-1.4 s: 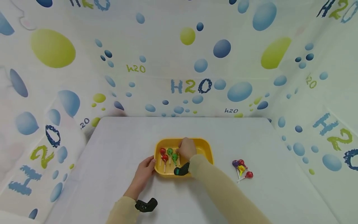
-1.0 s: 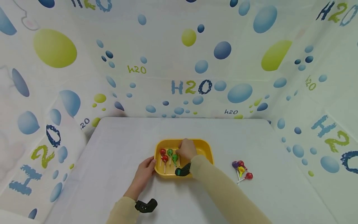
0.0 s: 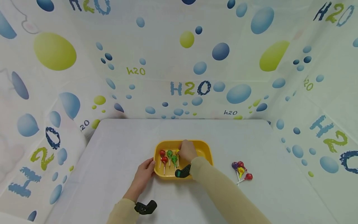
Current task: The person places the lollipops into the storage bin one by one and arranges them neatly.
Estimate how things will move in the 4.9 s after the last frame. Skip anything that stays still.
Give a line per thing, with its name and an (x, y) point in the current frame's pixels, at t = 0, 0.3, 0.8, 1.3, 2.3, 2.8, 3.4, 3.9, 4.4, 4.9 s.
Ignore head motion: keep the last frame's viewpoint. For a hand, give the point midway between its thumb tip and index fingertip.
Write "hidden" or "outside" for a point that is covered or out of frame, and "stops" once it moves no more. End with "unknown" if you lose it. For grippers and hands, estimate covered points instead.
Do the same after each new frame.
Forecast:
red lollipop: (248, 177) (248, 177) (248, 177) (248, 177) (249, 175) (251, 176) (224, 145) (189, 153) (184, 158) (183, 159)
right hand: (174, 152) (175, 152) (178, 150) (237, 136) (245, 173) (247, 173) (221, 142) (184, 151) (178, 157) (178, 157)

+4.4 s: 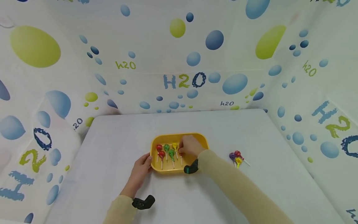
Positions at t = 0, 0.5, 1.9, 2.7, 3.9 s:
red lollipop: (238, 154) (238, 154) (238, 154) (237, 153) (221, 128)
right hand: (175, 152) (174, 152) (234, 126) (231, 151) (217, 126)

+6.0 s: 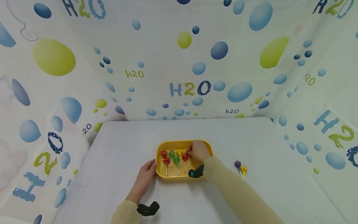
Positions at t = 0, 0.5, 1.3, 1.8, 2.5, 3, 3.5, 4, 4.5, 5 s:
yellow lollipop: (244, 170) (244, 170) (244, 170) (244, 166) (244, 166) (245, 166) (242, 150) (214, 140) (193, 152) (192, 158)
right hand: (185, 152) (185, 152) (238, 132) (241, 160) (239, 165) (240, 163) (237, 148) (209, 139) (188, 151) (187, 156)

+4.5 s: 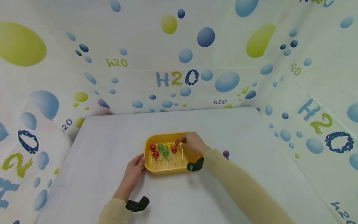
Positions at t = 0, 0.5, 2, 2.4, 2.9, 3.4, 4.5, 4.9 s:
purple lollipop: (226, 154) (226, 154) (226, 154) (226, 154) (226, 154) (227, 155) (209, 138) (190, 144)
right hand: (176, 144) (176, 150) (189, 140) (220, 130) (225, 146) (222, 154) (204, 137) (185, 143)

